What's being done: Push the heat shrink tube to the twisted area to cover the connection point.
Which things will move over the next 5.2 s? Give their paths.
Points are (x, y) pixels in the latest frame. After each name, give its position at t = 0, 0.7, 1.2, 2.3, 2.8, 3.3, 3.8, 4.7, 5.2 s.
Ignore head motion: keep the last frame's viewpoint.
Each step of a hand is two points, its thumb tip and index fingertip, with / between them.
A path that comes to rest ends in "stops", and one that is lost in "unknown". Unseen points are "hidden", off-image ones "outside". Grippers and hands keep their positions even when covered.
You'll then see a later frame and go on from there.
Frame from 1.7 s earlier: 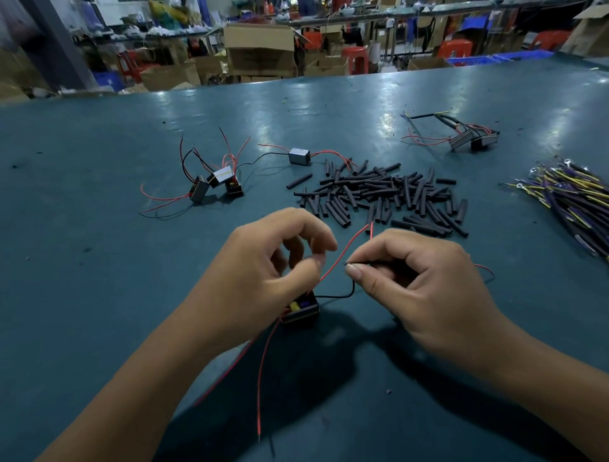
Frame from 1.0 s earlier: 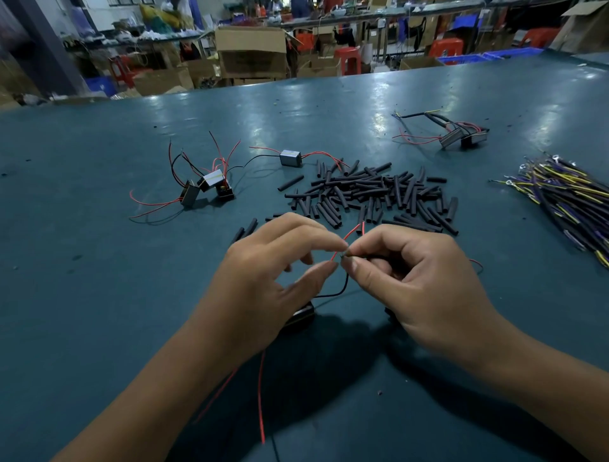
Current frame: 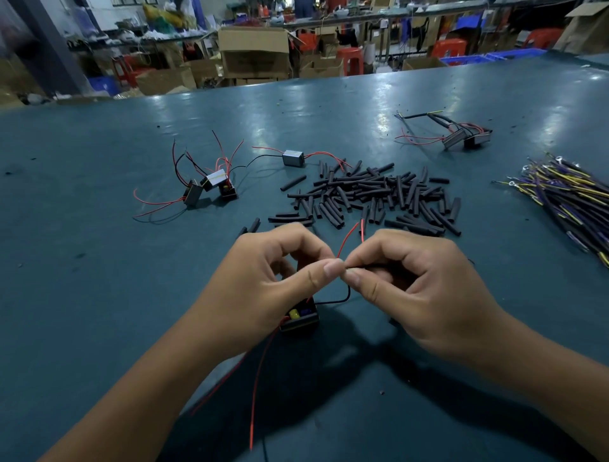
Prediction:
black module with red and black wires: (301, 315) (300, 314) (311, 320) (306, 319) (303, 317) (305, 319) (312, 321) stops
black module with red and black wires: (391, 315) (393, 311) (398, 311) (404, 310) (408, 310) (399, 316) stops
left hand: (341, 266)/(334, 276) (322, 256)/(336, 248) (337, 275)/(359, 250) (341, 268)/(340, 274) (337, 259)/(338, 269) (342, 257)/(340, 265) (349, 276)/(347, 271) (355, 272)/(354, 278) (349, 268)/(358, 271)
right hand: (344, 273)/(347, 279) (348, 262)/(356, 270) (352, 252)/(361, 265) (354, 248)/(358, 258) (357, 250)/(364, 262) (347, 264)/(354, 275) (353, 251)/(352, 259) (350, 256)/(349, 262) (348, 256)/(349, 257)

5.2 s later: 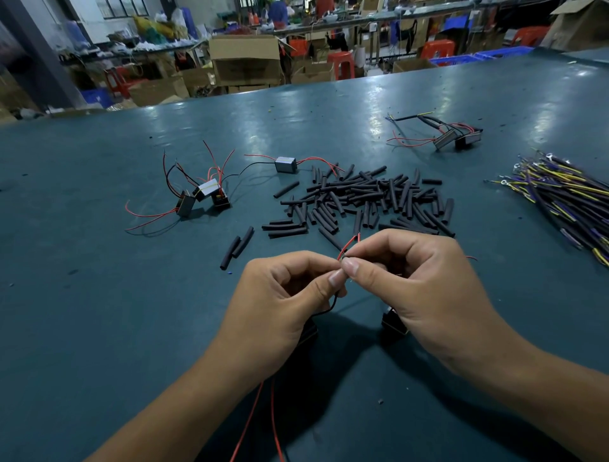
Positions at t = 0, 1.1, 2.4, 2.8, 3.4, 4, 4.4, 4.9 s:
black module with red and black wires: (308, 332) (303, 332) (289, 326) (292, 330) (301, 328) (307, 322) (307, 319) (312, 328)
black module with red and black wires: (394, 323) (394, 326) (411, 314) hidden hidden hidden (406, 317) (396, 323)
left hand: (344, 276)/(353, 279) (344, 268)/(340, 261) (332, 278)/(331, 286) (338, 282)/(333, 291) (336, 264)/(337, 272) (338, 265)/(337, 275) (329, 257)/(349, 251) (340, 261)/(341, 269)
right hand: (342, 264)/(343, 265) (341, 272)/(346, 279) (349, 259)/(357, 256) (346, 261)/(357, 272) (345, 271)/(349, 276) (345, 264)/(354, 283) (363, 241)/(353, 251) (362, 242)/(353, 249)

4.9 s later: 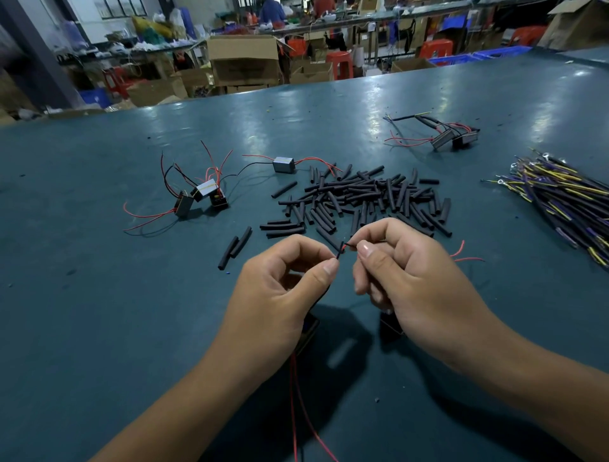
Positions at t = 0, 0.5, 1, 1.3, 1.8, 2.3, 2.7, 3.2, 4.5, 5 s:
black module with red and black wires: (308, 329) (309, 337) (313, 336) (305, 337) (300, 341) (299, 342) (309, 346) (308, 342) (300, 341) (300, 340)
left hand: (336, 263)/(337, 271) (336, 266)/(337, 278) (343, 268)/(348, 277) (330, 249)/(333, 258) (333, 260)/(325, 274) (325, 268)/(311, 295) (319, 289)/(336, 273) (320, 294)/(353, 275) (322, 274)/(321, 288) (326, 269)/(321, 270)
right hand: (358, 244)/(349, 251) (354, 244)/(345, 251) (342, 257)/(341, 264) (340, 261)/(343, 268) (333, 275)/(334, 285) (335, 284)/(333, 292) (335, 275)/(341, 287) (340, 273)/(341, 284) (333, 286)/(338, 293) (334, 292)/(334, 296)

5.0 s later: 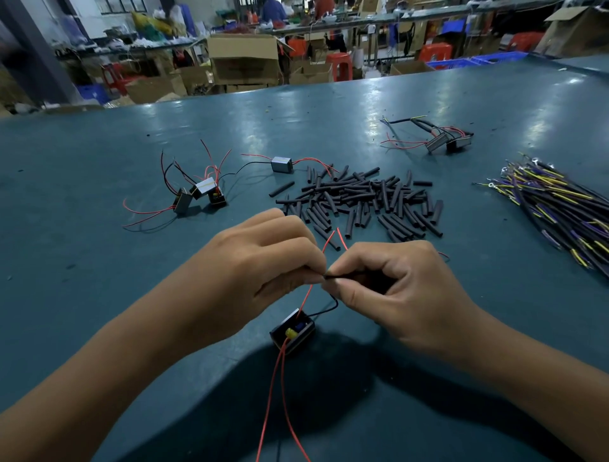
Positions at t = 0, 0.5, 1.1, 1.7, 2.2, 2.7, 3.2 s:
left hand: (319, 263)/(315, 265) (316, 293)/(332, 270) (317, 290)/(335, 270) (313, 261)/(326, 247) (329, 257)/(319, 261) (322, 270)/(311, 291) (326, 267)/(321, 267)
right hand: (327, 285)/(327, 289) (333, 266)/(339, 278) (333, 265)/(339, 278) (331, 269)/(341, 282) (326, 281)/(337, 293) (329, 284)/(334, 291) (329, 286)/(337, 296)

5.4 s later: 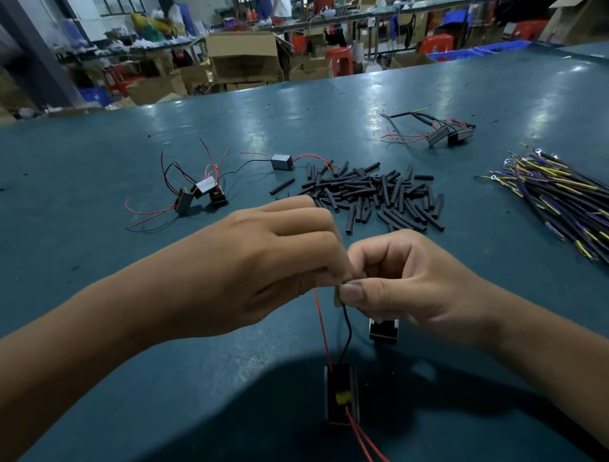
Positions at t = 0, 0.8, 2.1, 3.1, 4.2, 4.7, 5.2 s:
black module with red and black wires: (341, 393) (330, 369) (292, 298) hidden hidden hidden hidden
black module with red and black wires: (383, 330) hidden (386, 307) (370, 300) (384, 304) (391, 307) (393, 306)
black heat shrink tube: hidden hidden hidden (425, 185) (352, 224) (344, 243) (342, 243)
left hand: (333, 256)/(333, 262) (326, 257)/(314, 277) (321, 248)/(320, 253) (321, 244)/(343, 218) (347, 262)/(365, 237) (346, 294)/(346, 257) (353, 275)/(346, 263)
right hand: (336, 300)/(351, 298) (333, 269)/(340, 277) (342, 248)/(340, 253) (417, 176)/(425, 199) (353, 216)/(355, 222) (343, 234)/(347, 242) (338, 242)/(347, 248)

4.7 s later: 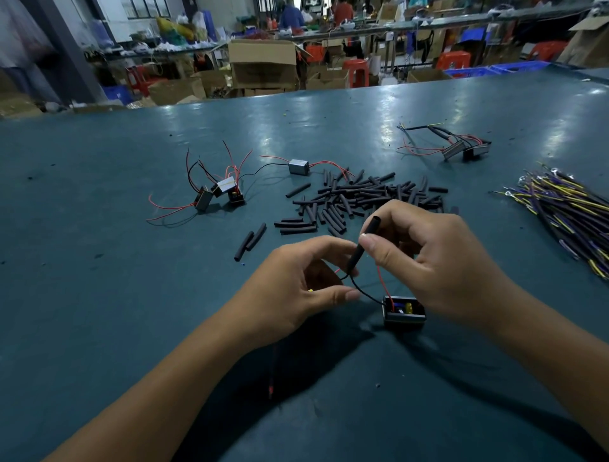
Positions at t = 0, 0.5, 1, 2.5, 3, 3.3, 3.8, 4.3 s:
black module with red and black wires: hidden hidden (325, 299) (332, 301) (340, 300) (341, 301) (344, 298) (343, 295)
black module with red and black wires: (404, 311) (406, 310) (394, 316) (376, 303) (381, 299) stops
black heat shrink tube: (363, 245) (360, 246) (351, 246) (343, 261) (347, 259) (349, 260) (356, 261) (359, 259)
black heat shrink tube: hidden hidden hidden hidden hidden (426, 249) (419, 220) (435, 174)
left hand: (360, 296)/(362, 259) (368, 277)/(362, 265) (354, 266)/(348, 270) (347, 269)/(342, 273) (341, 247)/(348, 246) (372, 236)/(382, 252) (380, 241)/(389, 246) (379, 239)/(386, 240)
right hand: (362, 236)/(366, 244) (357, 244)/(364, 251) (360, 290)/(370, 292) (355, 280)/(357, 281) (390, 248)/(419, 254) (409, 225)/(422, 241) (411, 198)/(411, 194) (445, 167)/(438, 151)

